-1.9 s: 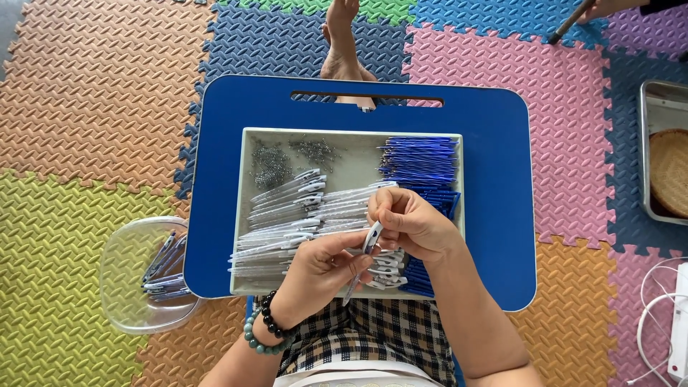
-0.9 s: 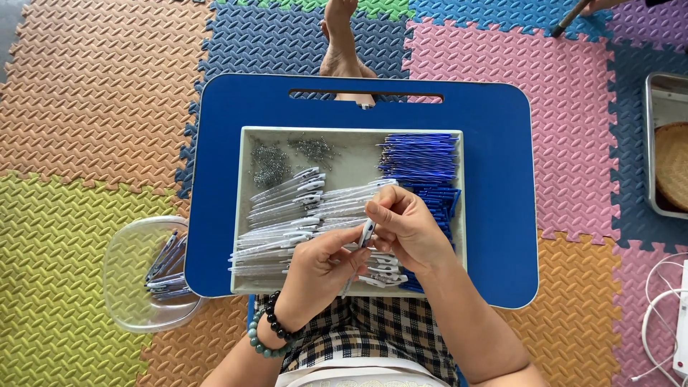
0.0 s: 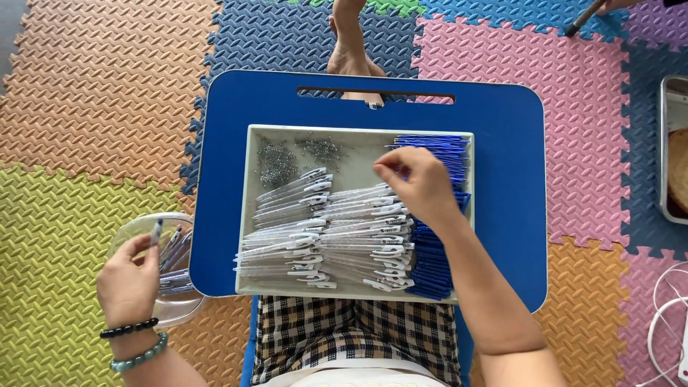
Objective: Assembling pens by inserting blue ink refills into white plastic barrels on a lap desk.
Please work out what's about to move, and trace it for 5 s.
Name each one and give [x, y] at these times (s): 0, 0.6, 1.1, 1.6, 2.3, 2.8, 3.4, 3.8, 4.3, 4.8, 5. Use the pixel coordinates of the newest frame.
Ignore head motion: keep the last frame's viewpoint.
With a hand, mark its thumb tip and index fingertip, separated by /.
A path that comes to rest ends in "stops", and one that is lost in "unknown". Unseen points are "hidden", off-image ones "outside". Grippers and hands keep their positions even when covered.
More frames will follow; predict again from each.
white pen with blue clicker: [154, 239] [170, 255] [170, 255] [170, 255] [170, 255] [170, 255] hidden hidden hidden hidden hidden
white plastic pen barrel: hidden hidden [302, 188] [303, 189] [324, 196] [337, 201] [332, 165] [338, 159] [368, 186] [378, 200] [384, 209]
left hand: [156, 252]/[153, 242] [289, 195]/[296, 182] [293, 196]/[293, 189] [309, 196]/[306, 181] [328, 207]/[328, 192] [339, 213]/[341, 193] [336, 170]/[330, 150] [344, 171]/[334, 149] [369, 202]/[368, 173] [375, 217]/[379, 186] [380, 229]/[387, 195]
right hand: [374, 170]/[376, 168] [348, 166]/[354, 167] [354, 172]/[356, 168] [349, 169]/[352, 170] [351, 170]/[354, 167] [364, 158]/[363, 152] [353, 177]/[357, 164] [355, 179]/[356, 171] [394, 150]/[399, 138] [403, 173]/[405, 160] [409, 194]/[406, 178]

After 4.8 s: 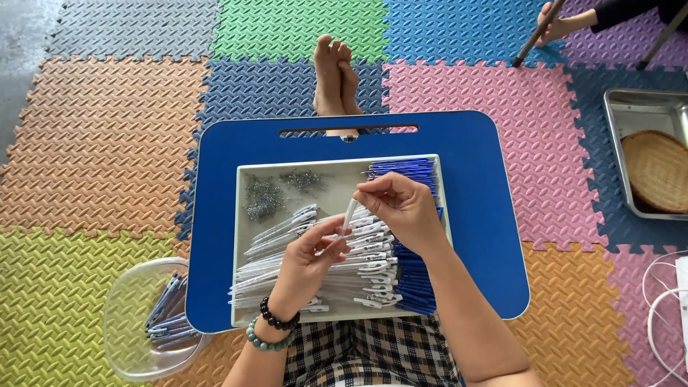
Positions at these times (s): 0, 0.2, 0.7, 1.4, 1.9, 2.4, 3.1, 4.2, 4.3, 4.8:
white plastic pen barrel: [345, 227] [351, 234] [337, 237] [340, 233] [342, 237] [341, 244] [352, 249] [320, 226] [319, 223] [323, 219]
blue ink refill: hidden hidden hidden hidden [394, 202] [382, 210] [357, 242] [321, 228] [320, 225] [322, 215]
blue pen clicker: hidden hidden hidden hidden hidden hidden hidden [460, 211] [463, 217] [432, 210]
left hand: [343, 242]/[344, 214] [350, 253]/[352, 222] [338, 255]/[340, 226] [339, 251]/[341, 222] [339, 255]/[341, 226] [339, 261]/[343, 231] [347, 267]/[355, 240] [324, 232]/[294, 184] [322, 231]/[292, 183] [325, 230]/[302, 179]
right hand: [360, 200]/[361, 189] [367, 217]/[363, 204] [414, 200]/[414, 199] [418, 197]/[416, 195] [404, 200]/[404, 195] [405, 203]/[401, 196] [431, 195]/[427, 176] [461, 215]/[460, 214] [464, 215]/[463, 214] [435, 212]/[439, 208]

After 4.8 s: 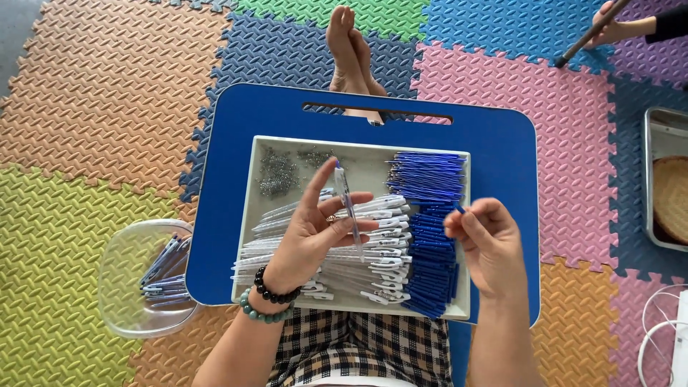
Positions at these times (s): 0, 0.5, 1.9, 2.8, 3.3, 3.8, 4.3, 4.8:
white plastic pen barrel: [348, 206] [363, 238] [323, 228] [337, 226] [347, 229] [350, 233] [354, 234] [381, 251]
blue ink refill: [347, 202] [374, 211] [424, 181] hidden hidden hidden hidden [427, 225]
blue pen clicker: [462, 212] [398, 181] [462, 154] [380, 167] [391, 183] [400, 188] [435, 184] [493, 152]
left hand: [349, 219]/[331, 160] [357, 249]/[372, 209] [325, 226]/[327, 193] [337, 231]/[338, 197] [348, 237]/[349, 199] [352, 242]/[354, 203] [357, 249]/[359, 207] [381, 268]/[389, 229]
right hand: [465, 215]/[470, 211] [383, 177]/[383, 192] [450, 140]/[443, 151] [350, 168]/[349, 171] [358, 182]/[354, 179] [368, 187]/[364, 182] [406, 178]/[393, 175] [487, 140]/[440, 145]

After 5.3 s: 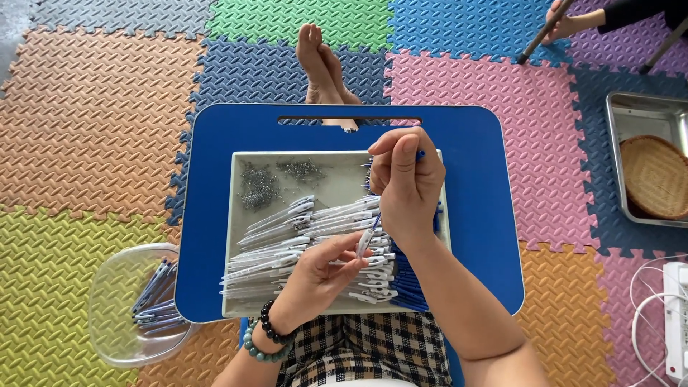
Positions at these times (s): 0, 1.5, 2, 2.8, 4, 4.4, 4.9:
white plastic pen barrel: [360, 252] [363, 229] [370, 244] [366, 248] [349, 237] [351, 238] [333, 238]
blue pen clicker: [419, 155] [413, 216] [407, 196] [389, 199] [357, 198] [360, 199] [340, 197]
left hand: [363, 270]/[369, 233] [367, 247]/[362, 193] [372, 257]/[367, 202] [369, 265]/[373, 221] [351, 248]/[356, 213] [353, 250]/[359, 216] [337, 246]/[339, 211]
right hand: [408, 146]/[376, 155] [384, 222]/[386, 213] [403, 199]/[402, 175] [392, 201]/[394, 175] [361, 194]/[358, 194] [365, 197]/[358, 194] [368, 191]/[361, 174]

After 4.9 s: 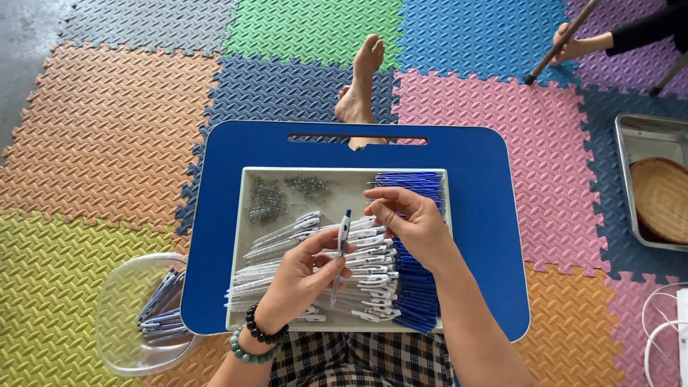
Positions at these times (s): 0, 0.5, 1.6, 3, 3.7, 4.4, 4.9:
white plastic pen barrel: [340, 256] [288, 235] hidden hidden hidden hidden hidden
white plastic pen barrel: hidden hidden [298, 227] [358, 251] [348, 250] [359, 259] [369, 265]
blue ink refill: hidden hidden hidden hidden [418, 204] [445, 211] [419, 215]
left hand: [343, 264]/[346, 229] [291, 250]/[288, 216] [292, 247]/[297, 237] [363, 264]/[361, 242] [353, 259]/[353, 240] [359, 259]/[365, 234] [369, 272]/[377, 246]
right hand: [374, 210]/[368, 193] [378, 205]/[375, 184] [368, 218]/[361, 206] [410, 205]/[409, 192] [430, 208]/[430, 203] [469, 212]/[457, 207] [428, 205]/[427, 181]

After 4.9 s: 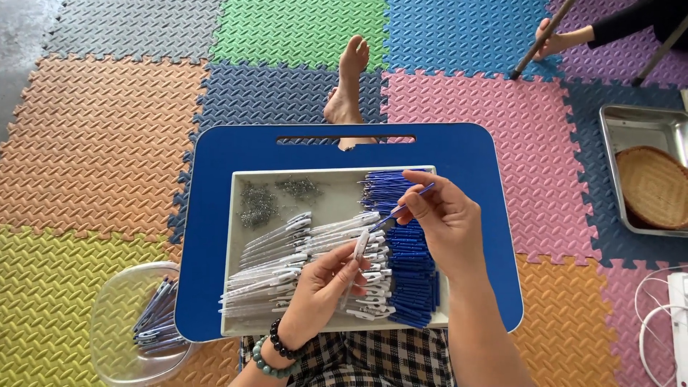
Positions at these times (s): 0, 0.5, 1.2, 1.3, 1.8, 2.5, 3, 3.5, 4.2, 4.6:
white plastic pen barrel: [356, 261] [357, 262] [341, 260] [342, 261] [346, 256] [351, 261] stops
blue ink refill: [400, 209] [373, 229] hidden hidden hidden hidden hidden hidden hidden hidden
blue pen clicker: hidden hidden [424, 227] [419, 225] [380, 234] [379, 239] [376, 236] [367, 221] [361, 225] [358, 224]
left hand: [355, 268]/[363, 243] [354, 278]/[360, 247] [342, 267]/[347, 239] [343, 266]/[348, 240] [345, 269]/[350, 241] [349, 270]/[359, 247] [351, 271]/[362, 249] [348, 260]/[361, 241] [344, 257]/[357, 238] [341, 256]/[353, 238]
right hand: [408, 199]/[407, 176] [400, 230]/[389, 212] [436, 232]/[435, 225] [434, 231]/[433, 224] [396, 244]/[390, 231] [399, 240]/[391, 232] [386, 232]/[385, 214] [375, 214]/[372, 202] [366, 225]/[363, 222] [364, 226]/[355, 221]

